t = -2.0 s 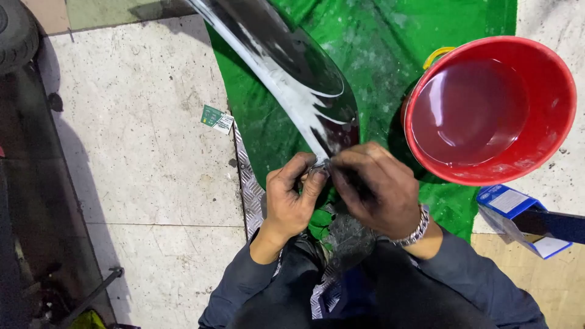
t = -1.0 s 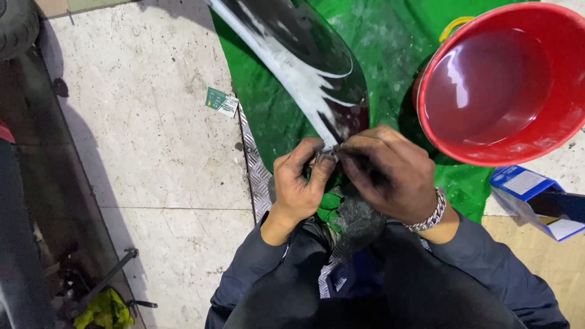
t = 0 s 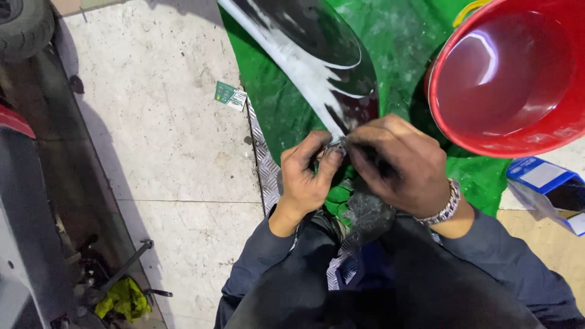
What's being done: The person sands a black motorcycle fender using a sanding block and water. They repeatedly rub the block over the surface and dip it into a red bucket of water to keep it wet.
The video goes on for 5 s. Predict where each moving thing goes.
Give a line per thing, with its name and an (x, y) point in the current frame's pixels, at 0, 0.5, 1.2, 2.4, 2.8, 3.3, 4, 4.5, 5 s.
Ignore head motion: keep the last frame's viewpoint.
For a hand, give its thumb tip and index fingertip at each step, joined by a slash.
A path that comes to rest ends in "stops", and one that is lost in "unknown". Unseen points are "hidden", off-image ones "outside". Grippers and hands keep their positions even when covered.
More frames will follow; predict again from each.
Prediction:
black motorcycle fender: (309, 48) (307, 51) (307, 47) (299, 41) stops
piece of sandpaper: (345, 143) (344, 143) (338, 137) (343, 142) (345, 147) (347, 152) (348, 150) (342, 144) (349, 154)
right hand: (355, 142)/(350, 140) (349, 140)/(346, 138) (351, 137)/(346, 136) (348, 143)/(349, 139) (353, 144)/(352, 141) (356, 152)/(358, 148) (357, 146)/(350, 145) (351, 141)/(346, 138) (360, 151)/(356, 149)

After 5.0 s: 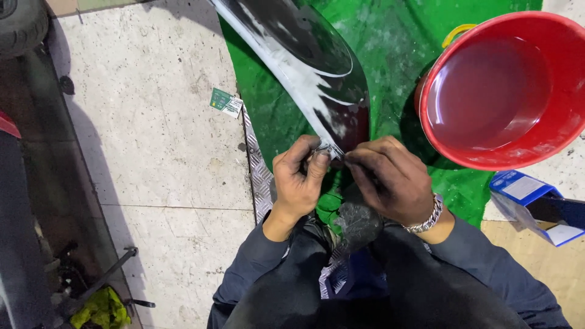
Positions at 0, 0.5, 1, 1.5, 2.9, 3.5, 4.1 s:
piece of sandpaper: (344, 159) (338, 153) (338, 157) (343, 159) (344, 162) (334, 151) (335, 151)
right hand: (354, 157)/(350, 155) (344, 150)/(340, 148) (349, 156)/(344, 153) (351, 156)/(346, 155) (352, 159)/(347, 158) (341, 150)/(339, 148) (338, 149)/(343, 147)

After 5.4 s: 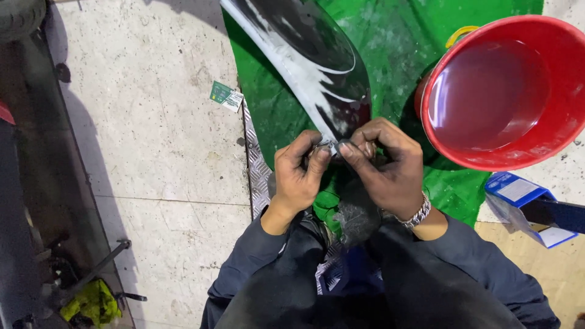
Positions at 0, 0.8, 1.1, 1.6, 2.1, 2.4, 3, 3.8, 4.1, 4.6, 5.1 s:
black motorcycle fender: (304, 51) (302, 51) (299, 50) (298, 47) (297, 63) (292, 101) (312, 108) (323, 28) (320, 37) (322, 39) (316, 39)
piece of sandpaper: (340, 144) (333, 137) (330, 136) (338, 146) (420, 153) (451, 102) (420, 106) (363, 113) (366, 117) (359, 108) (370, 117)
left hand: (327, 148)/(327, 150) (329, 148)/(330, 152) (325, 148)/(326, 152) (326, 149)/(327, 151) (333, 159)/(333, 155) (339, 167)/(327, 164) (340, 175)/(325, 158) (333, 118)/(333, 108) (330, 122)/(331, 113) (330, 124)/(330, 113) (327, 124)/(326, 114)
right hand: (340, 143)/(353, 152) (334, 134)/(347, 141) (331, 134)/(344, 140) (337, 144)/(348, 151) (414, 155)/(428, 152) (449, 108)/(458, 99) (442, 117)/(445, 113) (372, 110)/(365, 111) (376, 111)/(367, 115) (367, 104)/(360, 107) (381, 115)/(372, 117)

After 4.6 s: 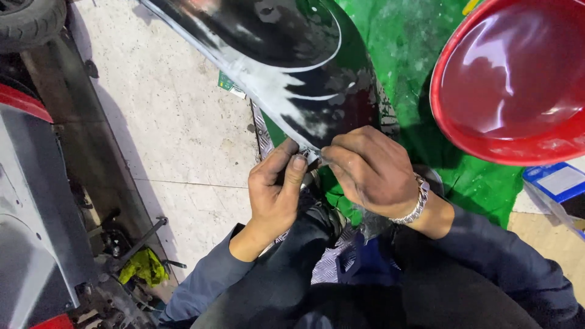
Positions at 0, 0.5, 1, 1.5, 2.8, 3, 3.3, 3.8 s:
black motorcycle fender: (285, 55) (277, 56) (281, 62) (275, 58) (273, 57) (275, 54) (278, 53) (271, 52)
piece of sandpaper: (324, 154) (342, 161) (332, 158) (308, 152) (338, 160) (330, 156) (332, 153) (319, 152)
right hand: (333, 149)/(326, 151) (353, 162)/(347, 158) (341, 159)/(335, 156) (317, 148)/(315, 148) (347, 155)/(343, 158) (335, 152)/(331, 150) (338, 146)/(335, 149) (328, 148)/(322, 145)

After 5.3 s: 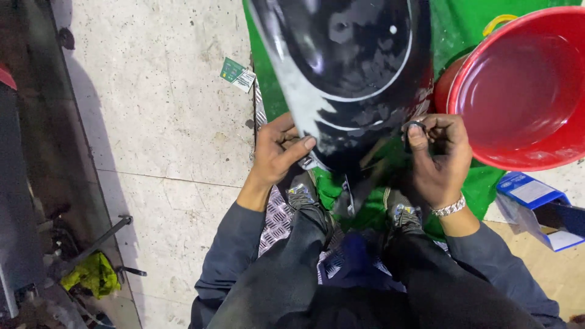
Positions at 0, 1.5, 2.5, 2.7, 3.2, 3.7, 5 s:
black motorcycle fender: (347, 69) (349, 56) (338, 77) (338, 79) (334, 85) (330, 81) (332, 80)
piece of sandpaper: (414, 128) (339, 65) (345, 118) (336, 103) (337, 93) (331, 90) (339, 109)
left hand: (315, 143)/(316, 124) (306, 107)/(307, 97) (314, 127)/(323, 110) (315, 127)/(323, 112) (309, 126)/(320, 111) stops
right hand: (418, 125)/(427, 131) (356, 69)/(335, 59) (328, 160)/(327, 127) (315, 148)/(316, 113) (318, 138)/(317, 100) (313, 136)/(314, 98) (320, 152)/(325, 114)

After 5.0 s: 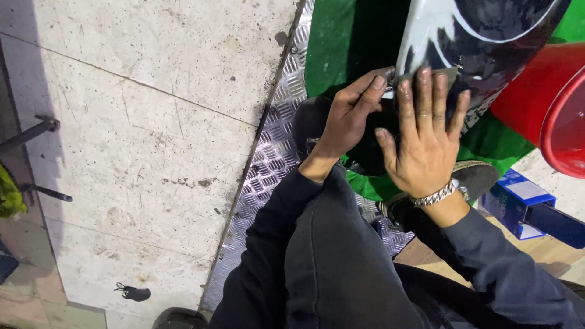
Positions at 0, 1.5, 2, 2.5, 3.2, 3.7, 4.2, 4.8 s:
piece of sandpaper: (433, 82) (433, 73) (432, 67) (434, 41) (435, 51) (440, 39) (436, 58) (440, 47)
right hand: (377, 127)/(405, 79) (379, 123)/(406, 78) (379, 113)/(406, 68) (375, 92)/(407, 43) (375, 105)/(407, 56) (377, 96)/(408, 45) (377, 119)/(408, 68) (375, 103)/(405, 54)

